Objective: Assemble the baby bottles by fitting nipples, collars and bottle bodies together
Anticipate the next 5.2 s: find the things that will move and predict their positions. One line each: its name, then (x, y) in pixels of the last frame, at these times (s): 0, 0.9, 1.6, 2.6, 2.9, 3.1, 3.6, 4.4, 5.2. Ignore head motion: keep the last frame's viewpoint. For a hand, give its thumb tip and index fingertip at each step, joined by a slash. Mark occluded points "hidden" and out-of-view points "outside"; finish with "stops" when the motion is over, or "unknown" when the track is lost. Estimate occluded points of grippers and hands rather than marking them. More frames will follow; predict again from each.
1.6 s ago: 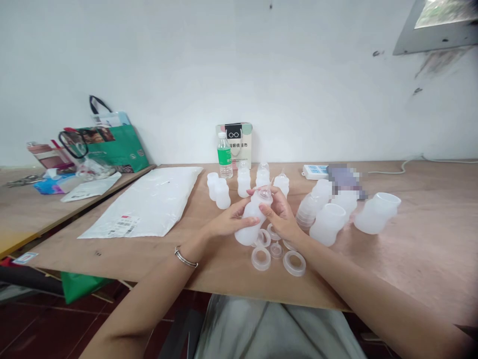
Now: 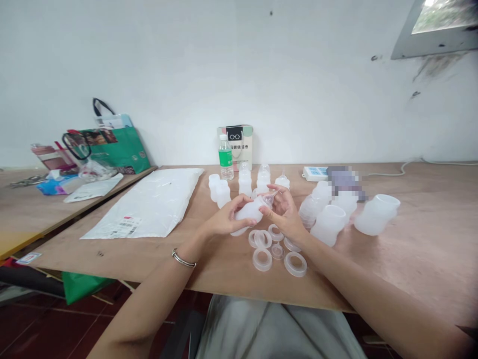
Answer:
frosted baby bottle body: (246, 216) (244, 206) (243, 204) (244, 203) (238, 196) (244, 204) (246, 205) (248, 209) (249, 223)
collar with fitted nipple: (264, 202) (260, 199) (260, 198) (259, 197) (246, 184) (257, 198) (259, 198) (263, 203) (262, 209)
left hand: (258, 223)/(254, 208) (253, 218)/(249, 198) (252, 216)/(248, 196) (255, 214)/(250, 197) (247, 201)/(240, 189) (254, 214)/(250, 197) (255, 215)/(251, 201) (260, 221)/(255, 204) (251, 215)/(252, 209)
right hand: (261, 208)/(269, 188) (259, 208)/(265, 194) (258, 208)/(263, 196) (257, 208)/(259, 191) (256, 210)/(255, 198) (256, 208)/(259, 192) (257, 207)/(259, 196) (259, 207)/(258, 197) (257, 214)/(261, 206)

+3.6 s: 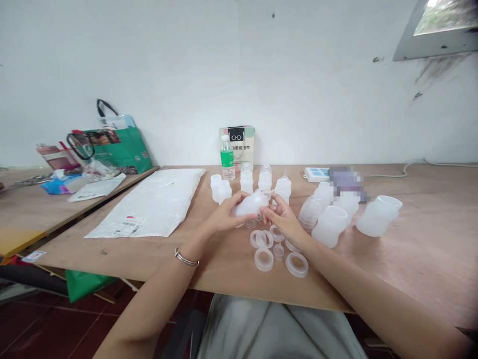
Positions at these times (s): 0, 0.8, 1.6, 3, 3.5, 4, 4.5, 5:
frosted baby bottle body: (248, 205) (250, 210) (251, 223) (270, 232) stops
collar with fitted nipple: (261, 198) (265, 203) (265, 209) (264, 204) (261, 205) (264, 203) (268, 200) (269, 202)
left hand: (257, 215)/(253, 201) (262, 221)/(257, 204) (254, 215)/(254, 209) (263, 206)/(266, 187) (260, 206)/(264, 187) (267, 214)/(267, 185) (270, 222)/(261, 177) (279, 233)/(264, 185)
right hand: (260, 207)/(261, 196) (261, 207)/(260, 197) (259, 214)/(263, 206) (261, 221)/(256, 202) (252, 231)/(258, 202) (256, 225)/(270, 183) (270, 210)/(265, 186) (278, 204)/(265, 201)

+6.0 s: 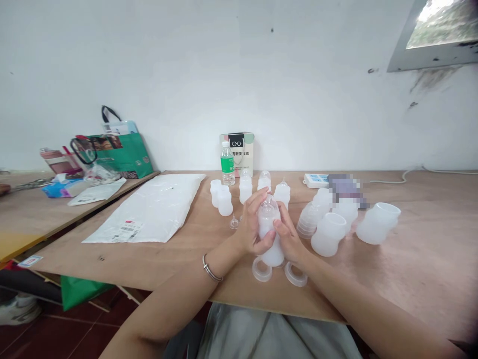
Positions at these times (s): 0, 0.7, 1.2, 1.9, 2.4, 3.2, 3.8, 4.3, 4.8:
frosted baby bottle body: (270, 239) (269, 236) (218, 186) (209, 202) stops
collar with fitted nipple: (269, 212) (268, 211) (199, 175) (204, 187) stops
clear dome bottle cap: hidden (267, 204) (192, 169) (203, 183) stops
translucent collar ring: hidden hidden (264, 247) (264, 247) (264, 246) (271, 209) (272, 201) (264, 208) (261, 207)
clear silicone nipple: (235, 223) (235, 223) (235, 223) (235, 223) (235, 223) (234, 221) (245, 208) (256, 209) (260, 206)
right hand: (273, 217)/(265, 209) (271, 216)/(267, 206) (275, 206)/(271, 201) (274, 206)/(270, 203) (258, 234)/(259, 233) (268, 207)/(264, 200) (281, 194)/(271, 190) (262, 210)/(268, 197) (258, 216)/(265, 200)

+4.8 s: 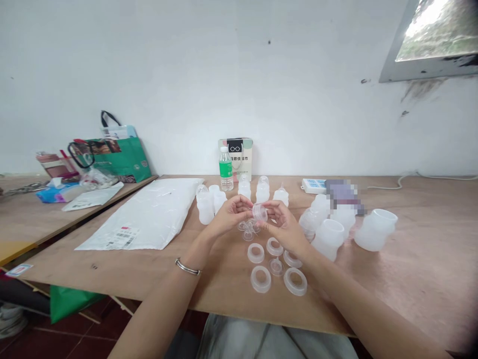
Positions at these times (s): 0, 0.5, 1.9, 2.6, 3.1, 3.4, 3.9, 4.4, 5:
translucent collar ring: (260, 213) (258, 214) (258, 218) (258, 222) (259, 219) (258, 221) (263, 228) (263, 220) (272, 233)
clear silicone nipple: (258, 212) (258, 213) (258, 217) (258, 220) (259, 217) (258, 219) (263, 226) (263, 219) (272, 231)
left hand: (258, 213)/(252, 208) (256, 212)/(254, 206) (264, 229)/(263, 213) (265, 230)/(261, 220) (264, 228)/(263, 215) (264, 226)/(264, 216) (263, 227)/(270, 221) (256, 215)/(263, 210) (263, 212)/(265, 220)
right hand: (256, 222)/(263, 206) (255, 223)/(257, 208) (265, 213)/(265, 216) (267, 217)/(264, 220) (266, 213)/(267, 214) (266, 216)/(267, 217) (269, 221)/(270, 223) (259, 226)/(261, 208) (259, 243)/(261, 226)

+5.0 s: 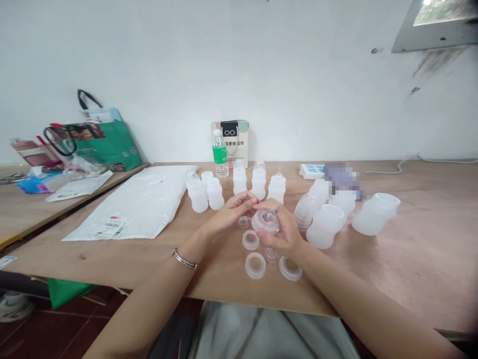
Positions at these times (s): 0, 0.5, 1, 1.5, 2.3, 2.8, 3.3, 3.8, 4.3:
translucent collar ring: (265, 221) (262, 216) (271, 203) (271, 196) (253, 198) (254, 201) (244, 191) (238, 187) (248, 196)
clear silicone nipple: (266, 218) (262, 212) (273, 203) (273, 194) (256, 192) (257, 194) (246, 180) (239, 176) (253, 189)
frosted baby bottle body: (215, 193) (215, 193) (219, 194) (240, 194) (242, 226) (243, 225) (240, 214) (237, 209) (241, 209)
left hand: (257, 199)/(260, 207) (219, 181)/(216, 170) (223, 195)/(219, 183) (246, 201)/(238, 179) (259, 216)/(251, 179) (261, 222)/(252, 180) (255, 209)/(241, 173) (249, 201)/(234, 171) (257, 210)/(239, 173)
right hand: (252, 231)/(254, 213) (251, 222)/(255, 207) (258, 212)/(268, 191) (264, 205)/(273, 185) (259, 203)/(251, 190) (254, 210)/(256, 193) (265, 202)/(260, 183) (277, 194)/(265, 181) (281, 190)/(268, 179)

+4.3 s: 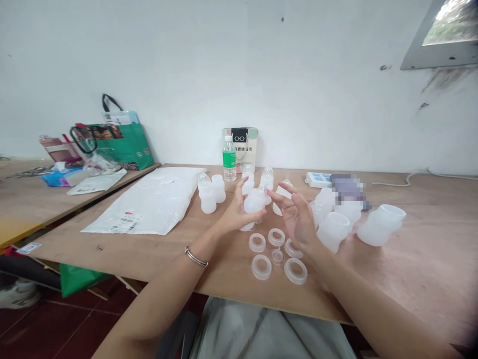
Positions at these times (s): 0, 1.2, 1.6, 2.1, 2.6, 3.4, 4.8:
translucent collar ring: (258, 199) (286, 207) (283, 198) (300, 204) (276, 205) (266, 203) (273, 206)
clear silicone nipple: (263, 193) (291, 202) (287, 195) (309, 199) (277, 199) (264, 195) (273, 196)
frosted baby bottle body: (250, 211) (270, 217) (265, 210) (278, 217) (271, 229) (272, 230) (274, 235)
clear dome bottle cap: hidden hidden hidden hidden hidden (256, 192) (273, 198)
left hand: (266, 213)/(250, 177) (275, 231)/(266, 187) (274, 224)/(262, 188) (251, 194)/(255, 185) (267, 206)/(268, 203) (260, 191)/(266, 185) (285, 235)/(273, 190)
right hand: (290, 195)/(278, 185) (274, 210)/(277, 200) (276, 205)/(274, 191) (288, 206)/(283, 200) (267, 209)/(271, 206) (261, 210)/(262, 206) (273, 209)/(266, 209)

